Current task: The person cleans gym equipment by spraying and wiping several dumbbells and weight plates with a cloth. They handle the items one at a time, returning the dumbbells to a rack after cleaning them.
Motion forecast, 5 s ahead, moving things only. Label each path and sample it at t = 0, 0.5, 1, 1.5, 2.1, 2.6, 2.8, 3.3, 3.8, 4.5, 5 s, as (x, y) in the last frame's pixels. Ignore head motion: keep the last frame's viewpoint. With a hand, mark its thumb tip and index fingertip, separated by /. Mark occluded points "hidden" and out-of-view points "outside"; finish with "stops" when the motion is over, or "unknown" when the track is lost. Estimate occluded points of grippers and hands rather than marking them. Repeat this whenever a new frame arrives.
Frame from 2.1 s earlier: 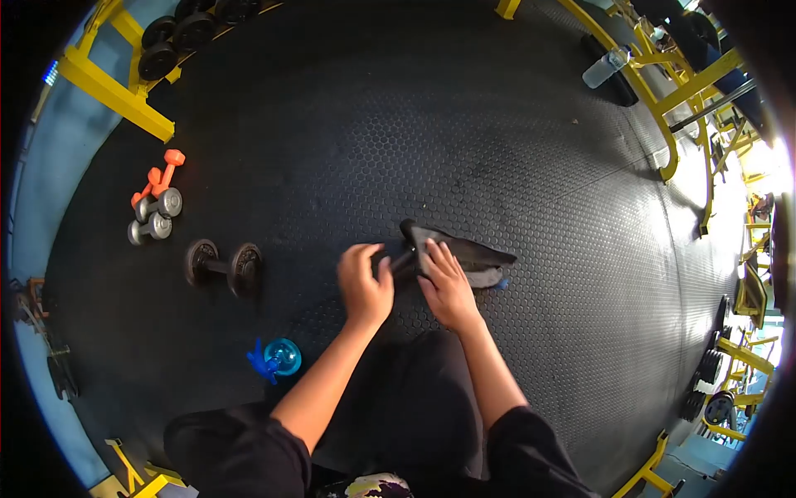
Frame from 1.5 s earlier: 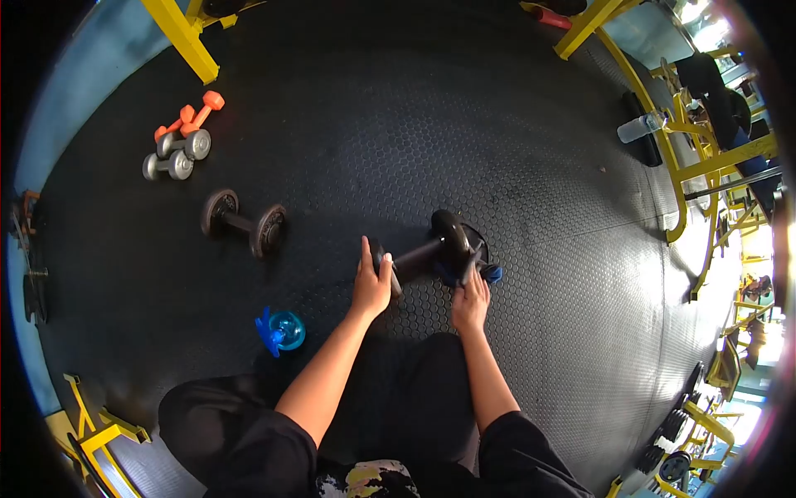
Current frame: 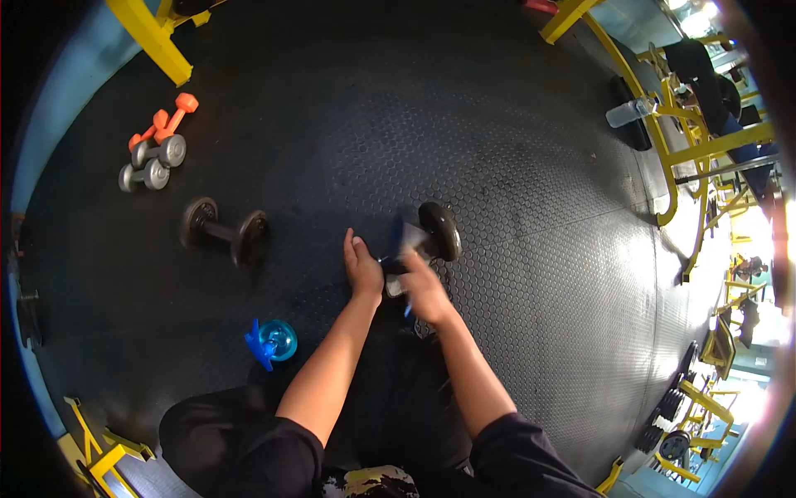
large black dumbbell: (410, 250) (405, 254) (416, 250) (406, 246) (400, 241) (393, 247) (393, 249) (395, 238) (397, 235) (390, 380) (320, 259)
gray and blue cloth: (405, 255) (402, 260) (380, 247) (373, 250) (384, 286) (430, 235) (425, 228) (448, 256) (428, 277) (379, 324) (375, 314)
left hand: (354, 237)/(354, 228) (357, 242)/(353, 233) (353, 249)/(358, 236) (347, 234)/(354, 224) (343, 223)/(355, 216) (349, 229)/(360, 223) (351, 236)/(360, 227) (342, 217)/(354, 213) (340, 215)/(350, 211) (351, 429)/(362, 382) (309, 439)/(324, 405)
right hand: (404, 275)/(403, 247) (415, 256)/(414, 244) (366, 252)/(367, 266) (364, 262)/(369, 260) (370, 297)/(377, 274) (433, 256)/(425, 229) (419, 235)/(413, 214) (446, 271)/(435, 247) (412, 289)/(413, 273) (386, 332)/(391, 327) (397, 259)/(399, 249)

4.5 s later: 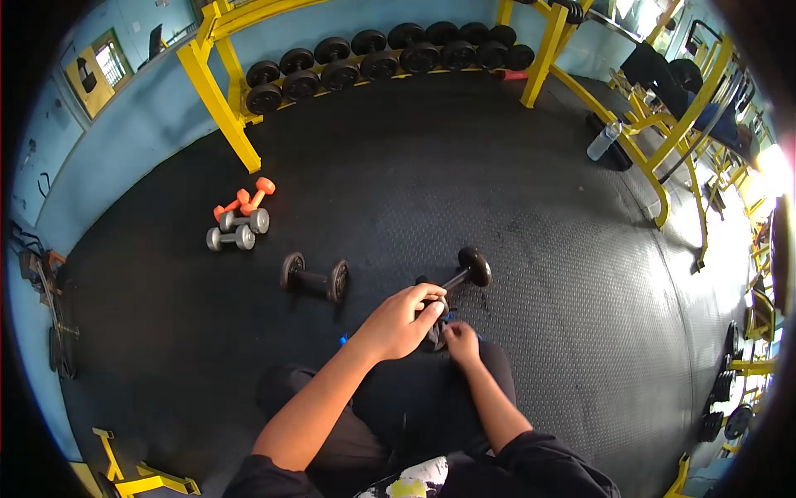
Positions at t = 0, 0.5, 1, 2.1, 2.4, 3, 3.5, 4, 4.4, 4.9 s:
large black dumbbell: (455, 280) (408, 267) (426, 261) outside outside outside outside outside outside outside
left hand: (440, 307)/(441, 295) (402, 377)/(411, 354) (408, 321)/(412, 309) (332, 52)/(322, 62) (305, 50)/(300, 60) (272, 4)/(254, 22) outside outside outside outside/(308, 5)
right hand: (445, 329)/(448, 328) (445, 285)/(445, 278) (448, 289)/(447, 285) outside/(536, 15) outside outside outside outside outside outside

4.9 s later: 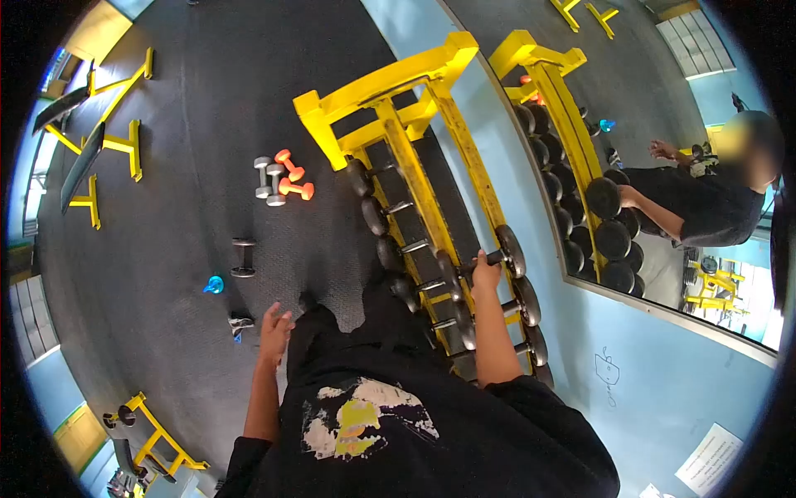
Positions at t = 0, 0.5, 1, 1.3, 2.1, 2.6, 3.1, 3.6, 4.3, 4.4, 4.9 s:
small black dumbbell: (244, 256) (244, 256) (244, 256) (244, 256) (244, 256) (244, 256) (244, 256) (240, 256) (232, 245) stops
left hand: (284, 315)/(276, 303) (232, 356)/(232, 350) (196, 335)/(196, 328) (154, 296)/(157, 290) (130, 177)/(137, 172) (138, 213)/(145, 209) (209, 265)/(221, 255) (230, 273)/(237, 270) (229, 241)/(236, 235) (231, 239)/(238, 232) (206, 256)/(209, 255)
right hand: (480, 251)/(491, 260) (350, 292)/(356, 282) (323, 300)/(323, 305) (254, 234)/(258, 241) (182, 266)/(185, 268) (171, 297)/(172, 296) (197, 297)/(199, 295) (185, 274)/(192, 275) (191, 270)/(197, 275) (196, 271)/(202, 276) (228, 317)/(236, 334)

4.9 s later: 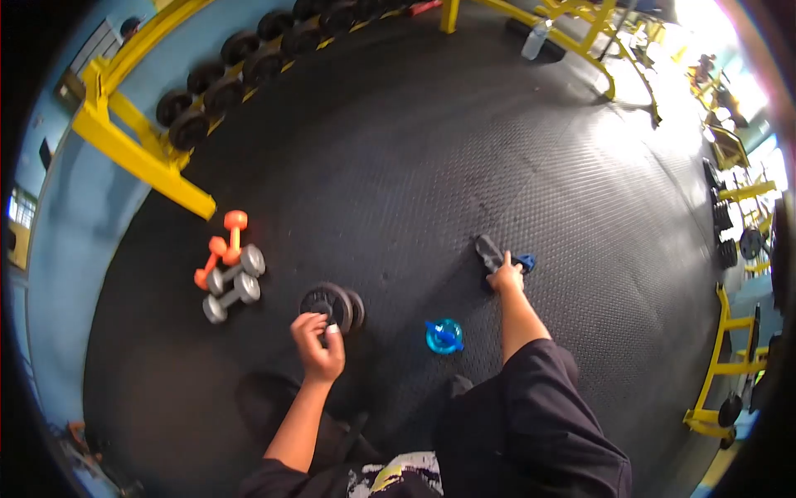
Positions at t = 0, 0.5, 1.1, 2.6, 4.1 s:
gray and blue cloth: (500, 260) (431, 256) (439, 241) (386, 303) (319, 329)
blue spray bottle: (444, 336) (444, 332) (361, 384) (341, 365) (281, 339)
left hand: (333, 330)/(323, 318) (463, 333)/(427, 315) (356, 362)/(338, 347) (337, 369)/(333, 347) (282, 310)/(297, 309)
right hand: (488, 280)/(511, 255) (445, 257)/(439, 244) (447, 210)/(443, 216) (432, 275)/(431, 268) (307, 362)/(307, 329)

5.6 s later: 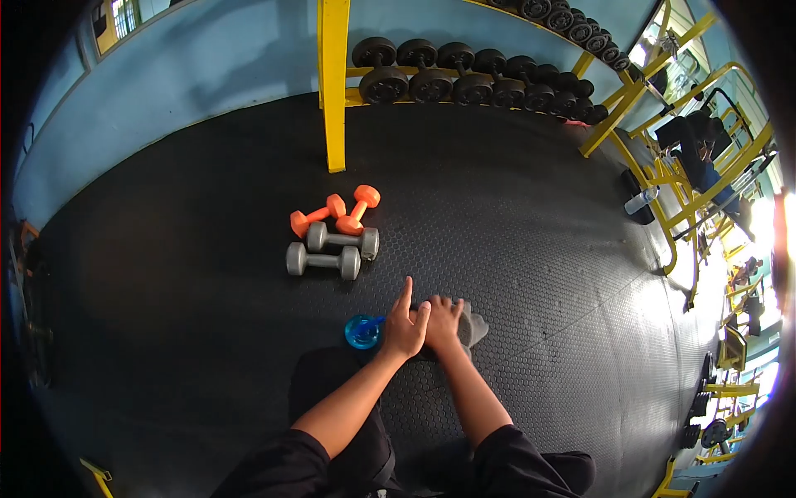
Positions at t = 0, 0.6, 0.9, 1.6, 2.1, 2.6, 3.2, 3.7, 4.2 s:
small black dumbbell: (435, 330) (438, 332) (444, 334) (460, 378) (455, 385) (462, 369) (428, 340) stops
gray and blue cloth: (465, 327) (452, 329) (535, 351) (530, 310) (527, 305) (525, 300) (517, 300) (531, 304) (535, 299)
left hand: (428, 306)/(405, 279) (431, 323)/(417, 290) (441, 356)/(452, 320) (467, 359)/(478, 347) (471, 427)/(473, 410) (484, 397)/(475, 384) (429, 329)/(411, 324) (382, 340)/(350, 316) (377, 324)/(374, 311)
right hand: (414, 318)/(424, 306) (477, 374)/(474, 358) (552, 339)/(547, 332) (546, 297)/(537, 295) unknown

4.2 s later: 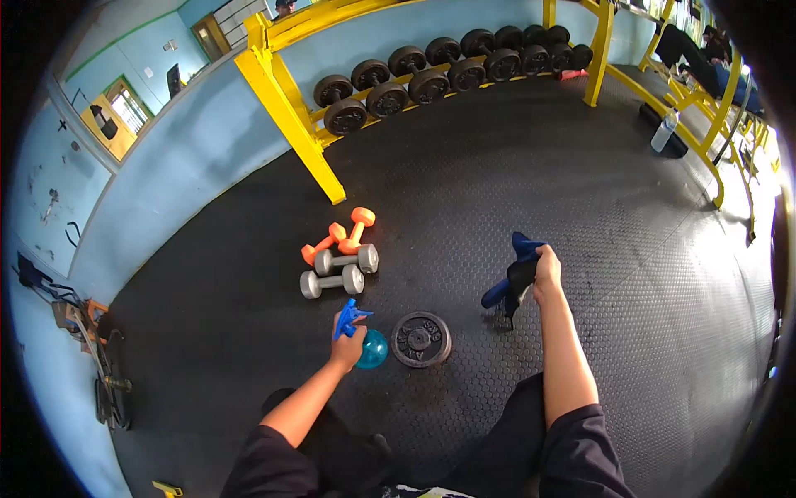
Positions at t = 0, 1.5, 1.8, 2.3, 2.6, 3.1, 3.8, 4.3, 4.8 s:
gray and blue cloth: (514, 278) (433, 309) (434, 326) (427, 335) (418, 343) (423, 331) (420, 327) (418, 346) (426, 352)
blue spray bottle: (364, 341) (380, 352) (374, 349) (351, 344) stops
left hand: (357, 327)/(355, 316) (386, 352)/(370, 325) (378, 344)/(362, 325) (394, 309)/(397, 313) (389, 302)/(398, 311) (396, 300)/(399, 309) (377, 294)/(386, 300) (381, 297)/(383, 297) (386, 297)/(388, 294)
right hand: (536, 247)/(530, 253) (435, 320)/(438, 308) (429, 365)/(426, 334) (410, 378)/(402, 348) (410, 353)/(403, 322) (396, 377)/(394, 343) (396, 361)/(405, 316) (383, 334)/(390, 323) (425, 323)/(430, 301)

